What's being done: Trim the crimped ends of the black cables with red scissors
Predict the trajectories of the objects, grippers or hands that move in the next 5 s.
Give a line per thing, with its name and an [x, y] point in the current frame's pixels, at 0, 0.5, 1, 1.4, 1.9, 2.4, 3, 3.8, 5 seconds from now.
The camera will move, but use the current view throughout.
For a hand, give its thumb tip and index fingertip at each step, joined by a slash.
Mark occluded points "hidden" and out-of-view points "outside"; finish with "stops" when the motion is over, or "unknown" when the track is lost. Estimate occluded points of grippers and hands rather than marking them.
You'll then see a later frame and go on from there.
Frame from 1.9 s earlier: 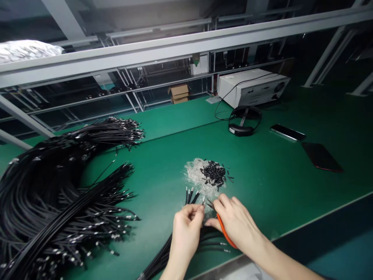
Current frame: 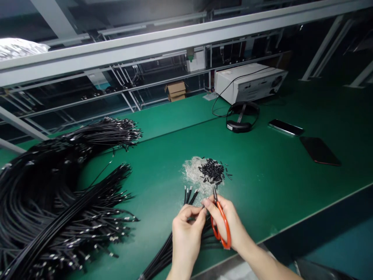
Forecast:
red-handled scissors: [220, 219] [218, 219] [220, 219] [216, 219] [220, 221] [220, 217] [227, 216] [235, 221] [238, 229]
left hand: [206, 209]/[207, 213] [204, 208]/[205, 211] [204, 208]/[204, 211] [205, 209]/[203, 206] [206, 206]/[204, 209] [206, 206]/[205, 210] [205, 207]/[206, 211] [190, 214]/[187, 214] [211, 229]/[210, 232]
right hand: [205, 202]/[207, 209] [207, 200]/[204, 206] [205, 202]/[204, 204] [209, 202]/[210, 207] [211, 214]/[215, 210] [219, 204]/[217, 209] [210, 201]/[210, 206] [216, 209]/[222, 219] [215, 214]/[214, 220]

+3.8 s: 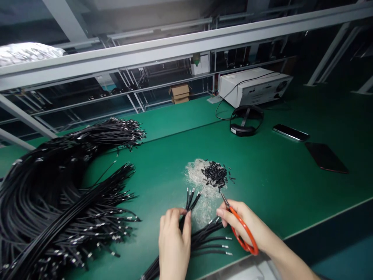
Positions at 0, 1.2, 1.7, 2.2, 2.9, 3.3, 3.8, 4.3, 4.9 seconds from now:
red-handled scissors: [238, 225] [241, 233] [242, 240] [235, 235] [227, 226] [237, 222] [227, 226] [224, 223] [236, 229]
left hand: [193, 216]/[190, 215] [214, 231]/[213, 235] [211, 235]/[210, 238] [210, 227]/[210, 232] [209, 214]/[207, 220] [208, 215]/[206, 214] [204, 207]/[207, 215] [204, 207]/[207, 216] [190, 214]/[187, 210]
right hand: [219, 211]/[224, 223] [218, 216]/[217, 222] [216, 223]/[216, 228] [219, 221]/[218, 215] [229, 212]/[221, 212] [223, 205]/[219, 203] [223, 209]/[218, 209] [221, 207]/[214, 204] [222, 216]/[227, 220]

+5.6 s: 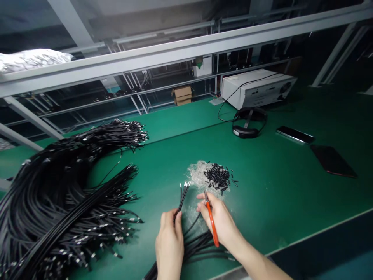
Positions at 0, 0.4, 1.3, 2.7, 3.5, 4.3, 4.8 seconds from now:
red-handled scissors: [211, 219] [221, 229] [223, 230] [226, 234] [225, 230] [226, 232] [221, 231]
left hand: [180, 215]/[179, 213] [205, 219]/[203, 211] [205, 223]/[207, 221] [208, 216]/[210, 222] [208, 214]/[210, 219] [209, 222]/[209, 224] [209, 228]/[212, 222]
right hand: [200, 203]/[198, 196] [206, 207]/[207, 211] [208, 211]/[209, 217] [218, 226]/[221, 223] [219, 223]/[222, 220] [210, 211]/[211, 218] [213, 210]/[217, 219]

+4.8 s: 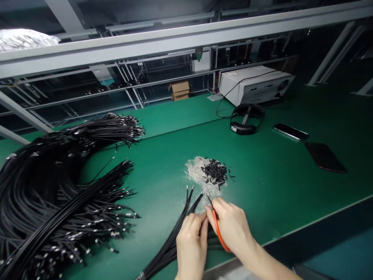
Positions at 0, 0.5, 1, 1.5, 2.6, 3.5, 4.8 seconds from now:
red-handled scissors: [217, 225] [231, 224] [228, 227] [225, 229] [224, 227] [226, 227] [222, 223]
left hand: [206, 221]/[209, 216] [203, 219]/[201, 219] [204, 221]/[201, 218] [201, 221]/[203, 216] [200, 219]/[202, 218] [204, 220]/[206, 211] [207, 210]/[208, 214]
right hand: [211, 205]/[214, 213] [210, 213]/[204, 210] [207, 213]/[207, 217] [207, 211]/[207, 217] [208, 208]/[205, 206] [211, 209]/[211, 214] [217, 215]/[219, 212]

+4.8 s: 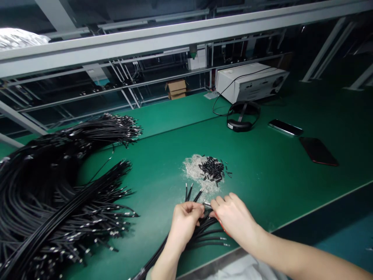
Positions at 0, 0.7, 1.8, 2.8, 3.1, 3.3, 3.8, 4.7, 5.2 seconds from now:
red-handled scissors: [219, 219] [230, 216] [225, 222] [216, 223] [216, 223] [217, 224] [232, 222] [207, 207] [211, 209]
left hand: [204, 207]/[206, 211] [208, 207]/[204, 209] [207, 213]/[206, 214] [204, 209]/[203, 216] [203, 209]/[202, 217] [203, 209]/[202, 217] [191, 216]/[190, 210] [179, 217]/[179, 224] [186, 205]/[183, 198]
right hand: [214, 211]/[216, 209] [216, 199]/[215, 203] [211, 208]/[212, 215] [214, 207]/[209, 204] [215, 207]/[209, 205] [213, 208]/[208, 206] [215, 208]/[220, 215] [194, 191]/[194, 194] [198, 191]/[200, 198]

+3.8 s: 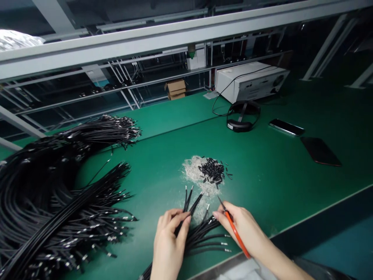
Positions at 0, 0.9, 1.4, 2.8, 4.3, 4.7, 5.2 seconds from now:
red-handled scissors: [233, 226] [207, 210] [212, 213] [218, 220] [225, 218] [227, 215] [230, 224]
left hand: [191, 220]/[190, 214] [179, 222]/[179, 228] [185, 209]/[183, 201] [199, 207]/[202, 211] [202, 211]/[205, 218] [202, 217]/[205, 229] [204, 212]/[205, 216]
right hand: [216, 212]/[221, 219] [194, 194]/[194, 197] [198, 194]/[200, 201] [210, 213]/[213, 210] [204, 208]/[203, 211] [207, 213]/[204, 217] [217, 212]/[222, 209]

